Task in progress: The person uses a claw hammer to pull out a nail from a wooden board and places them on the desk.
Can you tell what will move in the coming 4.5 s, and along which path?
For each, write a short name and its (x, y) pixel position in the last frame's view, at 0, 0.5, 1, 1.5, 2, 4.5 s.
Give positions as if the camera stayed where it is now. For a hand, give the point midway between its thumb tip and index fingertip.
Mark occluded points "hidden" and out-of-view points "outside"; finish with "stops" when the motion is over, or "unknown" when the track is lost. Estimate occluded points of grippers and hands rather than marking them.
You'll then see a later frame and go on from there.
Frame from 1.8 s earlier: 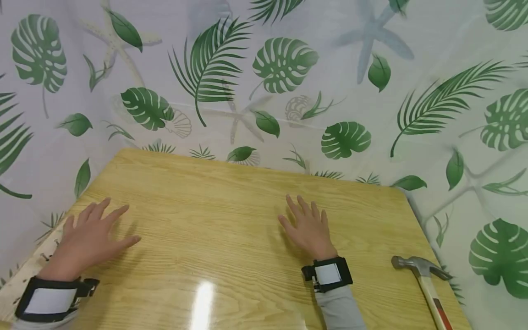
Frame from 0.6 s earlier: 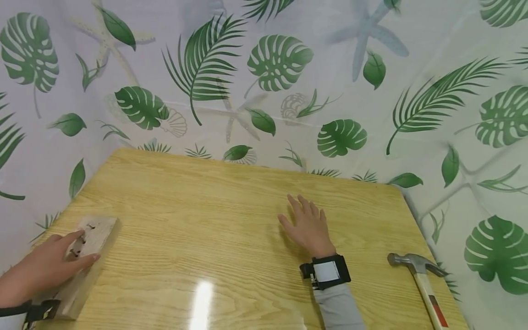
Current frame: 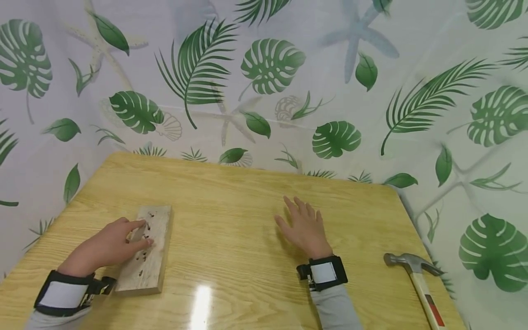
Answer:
wooden board: (147, 249) (204, 238) (244, 231) (255, 229) stops
left hand: (167, 226) (216, 215) (246, 213) (256, 211) (259, 210) (263, 199)

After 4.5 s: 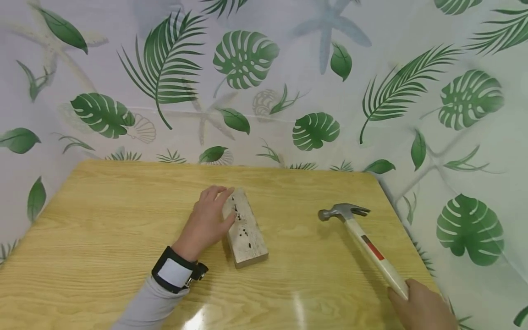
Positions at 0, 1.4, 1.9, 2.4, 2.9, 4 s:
claw hammer with wooden handle: hidden (241, 226) (232, 195) (238, 196) (260, 204) (240, 174)
left hand: (246, 198) (261, 228) (251, 201) (258, 190) (239, 196) (232, 204)

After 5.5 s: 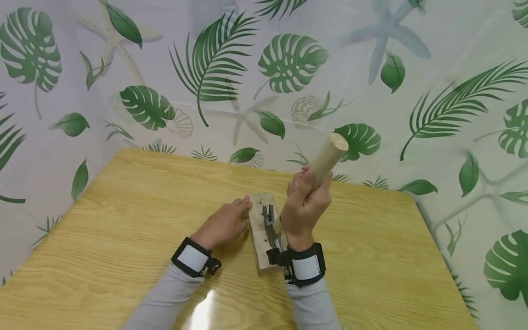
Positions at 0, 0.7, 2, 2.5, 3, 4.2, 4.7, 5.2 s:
claw hammer with wooden handle: (293, 209) (306, 217) (316, 222) (313, 222) (310, 221) (294, 210) (286, 200) (277, 188)
thin metal nail: hidden hidden (269, 211) (222, 194) (183, 202) (179, 207) stops
left hand: (260, 207) (260, 207) (277, 208) (235, 195) (199, 201) (261, 207) stops
right hand: (309, 170) (327, 188) (342, 191) (338, 189) (333, 186) (307, 175) (292, 163) (275, 143)

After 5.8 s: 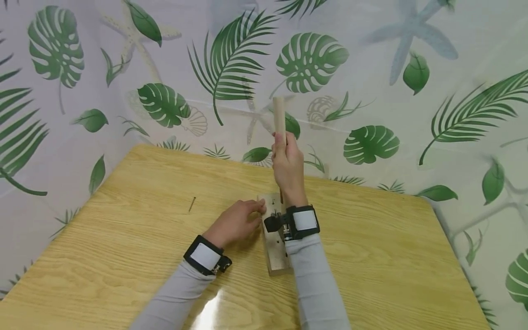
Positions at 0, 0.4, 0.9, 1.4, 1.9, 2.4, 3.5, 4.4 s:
claw hammer with wooden handle: (282, 184) (281, 181) (281, 180) (295, 184) (303, 194) (311, 206) (315, 211) (314, 210)
thin metal nail: hidden hidden hidden hidden hidden (281, 207) (273, 212) (266, 197)
left hand: (272, 211) (272, 211) (272, 208) (272, 210) (272, 211) (272, 211) (282, 213) (274, 196)
right hand: (281, 137) (282, 132) (285, 131) (310, 142) (322, 158) (331, 178) (336, 182) (336, 179)

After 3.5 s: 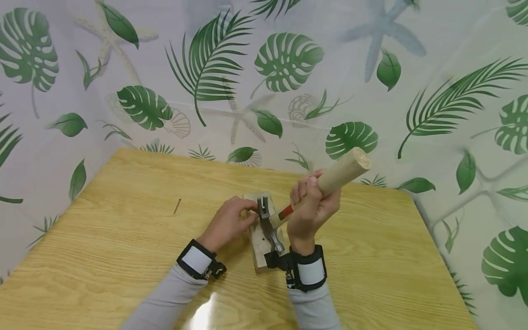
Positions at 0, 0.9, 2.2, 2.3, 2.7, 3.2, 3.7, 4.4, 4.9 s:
claw hammer with wooden handle: (294, 206) (293, 206) (291, 204) (291, 204) (290, 205) (289, 204) (272, 185) (268, 170) (265, 168)
thin metal nail: (258, 211) (250, 196) (186, 204) stops
left hand: (267, 211) (258, 195) (199, 206) (199, 205) (214, 195) (255, 207) stops
right hand: (314, 177) (314, 175) (311, 171) (310, 170) (308, 173) (305, 172) (277, 140) (267, 130) (264, 127)

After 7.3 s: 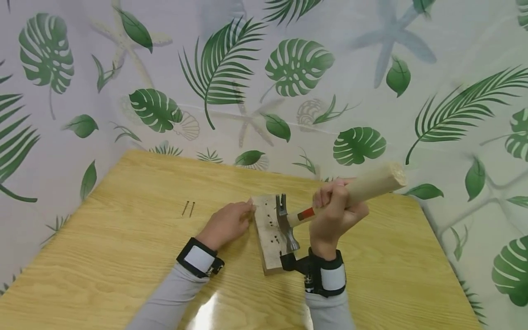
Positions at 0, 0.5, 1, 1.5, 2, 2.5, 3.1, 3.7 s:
claw hammer with wooden handle: (313, 211) (318, 215) (314, 216) (317, 215) (334, 214) (335, 215) (353, 223) (383, 250)
thin metal nail: (281, 205) (282, 211) (271, 214) (234, 198) (199, 204) (200, 204) (198, 209) (198, 209)
left hand: (261, 210) (281, 211) (278, 212) (244, 198) (211, 204) (209, 207) (267, 208) (275, 218)
right hand: (335, 186) (341, 187) (333, 185) (341, 171) (362, 168) (365, 167) (379, 168) (391, 191)

